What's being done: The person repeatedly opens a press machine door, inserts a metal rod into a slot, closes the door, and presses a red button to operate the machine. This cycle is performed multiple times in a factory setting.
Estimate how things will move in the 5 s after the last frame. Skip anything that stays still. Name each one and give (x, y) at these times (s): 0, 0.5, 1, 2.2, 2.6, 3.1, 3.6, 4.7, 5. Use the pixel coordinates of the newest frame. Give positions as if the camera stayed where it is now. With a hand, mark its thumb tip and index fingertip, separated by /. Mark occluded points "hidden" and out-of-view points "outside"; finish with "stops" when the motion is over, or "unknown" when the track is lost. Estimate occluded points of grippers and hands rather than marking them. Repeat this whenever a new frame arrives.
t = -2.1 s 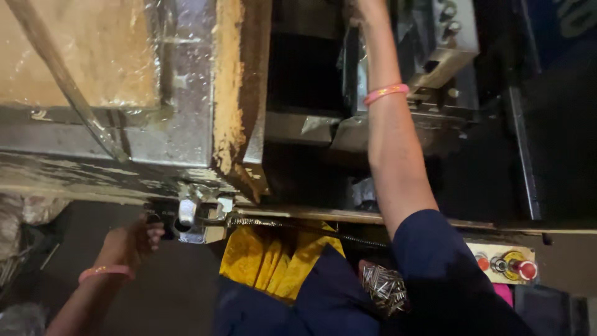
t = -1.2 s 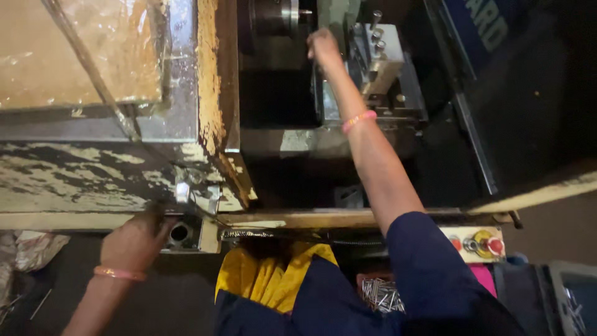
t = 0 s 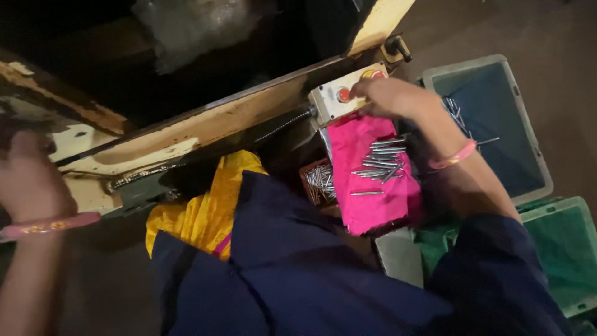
sliding machine door with peeling cream paint: (47, 107) (110, 71) (134, 32) outside stops
left hand: (44, 146)/(38, 136) (256, 100)/(193, 52) (343, 58)/outside outside outside outside outside outside outside
right hand: (368, 110)/(355, 96) (360, 130)/(355, 122) (365, 127)/(358, 110) outside outside outside outside outside outside

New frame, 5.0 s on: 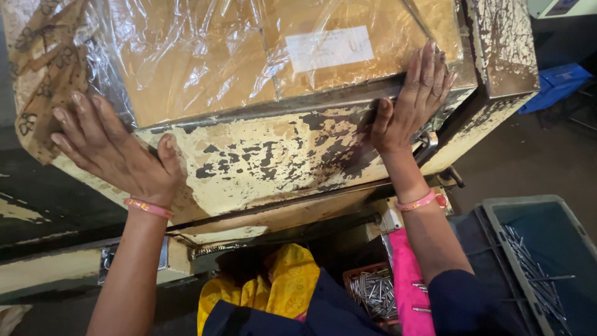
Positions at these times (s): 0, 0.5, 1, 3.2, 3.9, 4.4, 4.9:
sliding machine door with peeling cream paint: (271, 117) (271, 117) (271, 117) (271, 117) (271, 117) (271, 117) (308, 180)

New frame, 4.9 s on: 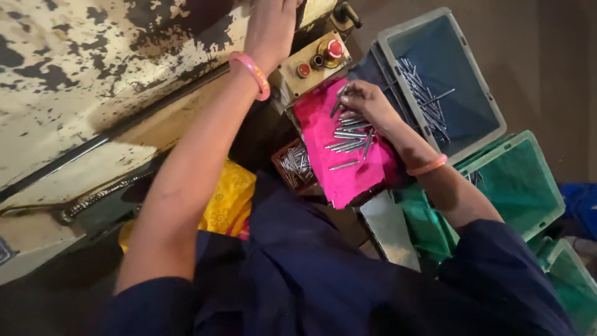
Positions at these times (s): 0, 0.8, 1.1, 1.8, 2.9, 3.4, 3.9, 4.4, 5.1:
sliding machine door with peeling cream paint: (121, 65) outside outside outside outside outside outside outside outside
thin metal rod: (338, 103) (179, 17) outside hidden hidden hidden hidden hidden hidden
left hand: outside (57, 59)/(71, 80) outside outside outside/(3, 148) outside/(6, 152) (45, 132)/(44, 136) outside outside
right hand: (344, 98)/(342, 96) (213, 10)/(201, 7) outside outside outside outside unknown

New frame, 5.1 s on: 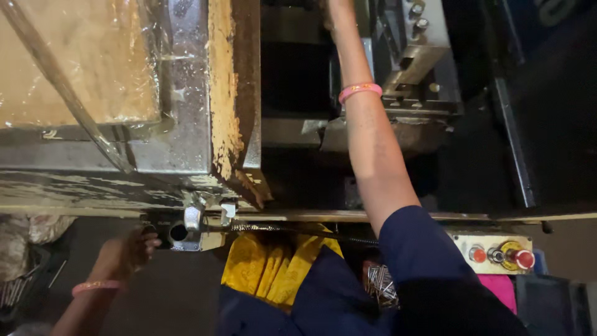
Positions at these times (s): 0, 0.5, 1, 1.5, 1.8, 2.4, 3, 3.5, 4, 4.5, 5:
sliding machine door with peeling cream paint: (117, 140) (117, 140) (117, 140) (189, 163) (212, 163) (291, 171) (323, 127) stops
left hand: (137, 231)/(149, 236) (153, 234)/(140, 231) (217, 209)/(203, 198) (209, 239)/(191, 212) (215, 230)/(208, 210) (391, 241)/(365, 192) (445, 235)/(483, 209) (182, 110)/(127, 92) (214, 140)/(118, 116) (217, 133)/(144, 88) (218, 133)/(138, 80)
right hand: outside outside (353, 49)/(357, 42) (551, 238)/(549, 225) (595, 290)/outside (465, 272)/(465, 241) (516, 277)/(542, 255) (490, 140)/outside (518, 169)/outside (516, 170)/outside (515, 177)/outside

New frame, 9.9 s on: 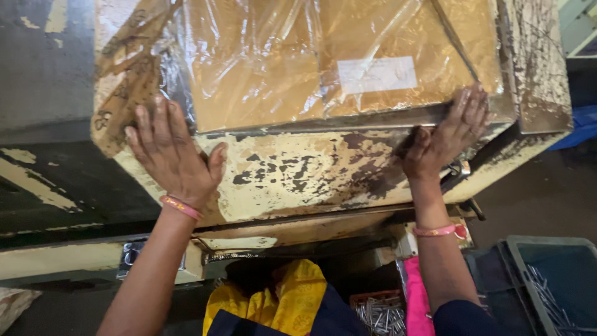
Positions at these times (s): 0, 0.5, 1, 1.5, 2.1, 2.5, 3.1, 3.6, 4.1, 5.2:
sliding machine door with peeling cream paint: (303, 123) (303, 123) (303, 123) (302, 182) (293, 159) (224, 172) (148, 153) (140, 141) (136, 149) (136, 163)
thin metal rod: hidden hidden hidden hidden (478, 230) (419, 202) (340, 121) (308, 56) (306, 44) (304, 43)
left hand: (218, 142)/(169, 105) (205, 136)/(165, 107) (344, 193)/(339, 160) (457, 197)/(447, 174) (451, 177)/(444, 169) (314, 189)/(313, 183) (221, 195)/(226, 200) (224, 207)/(229, 214) (218, 219)/(222, 224) (213, 236)/(211, 224)
right hand: (426, 127)/(465, 87) (425, 114)/(462, 84) (442, 223)/(441, 218) (452, 284)/(447, 278) (473, 230)/(469, 221) (428, 195)/(419, 185) (342, 122)/(339, 115) (305, 52)/(302, 47) (316, 42)/(314, 39) (300, 36)/(298, 37)

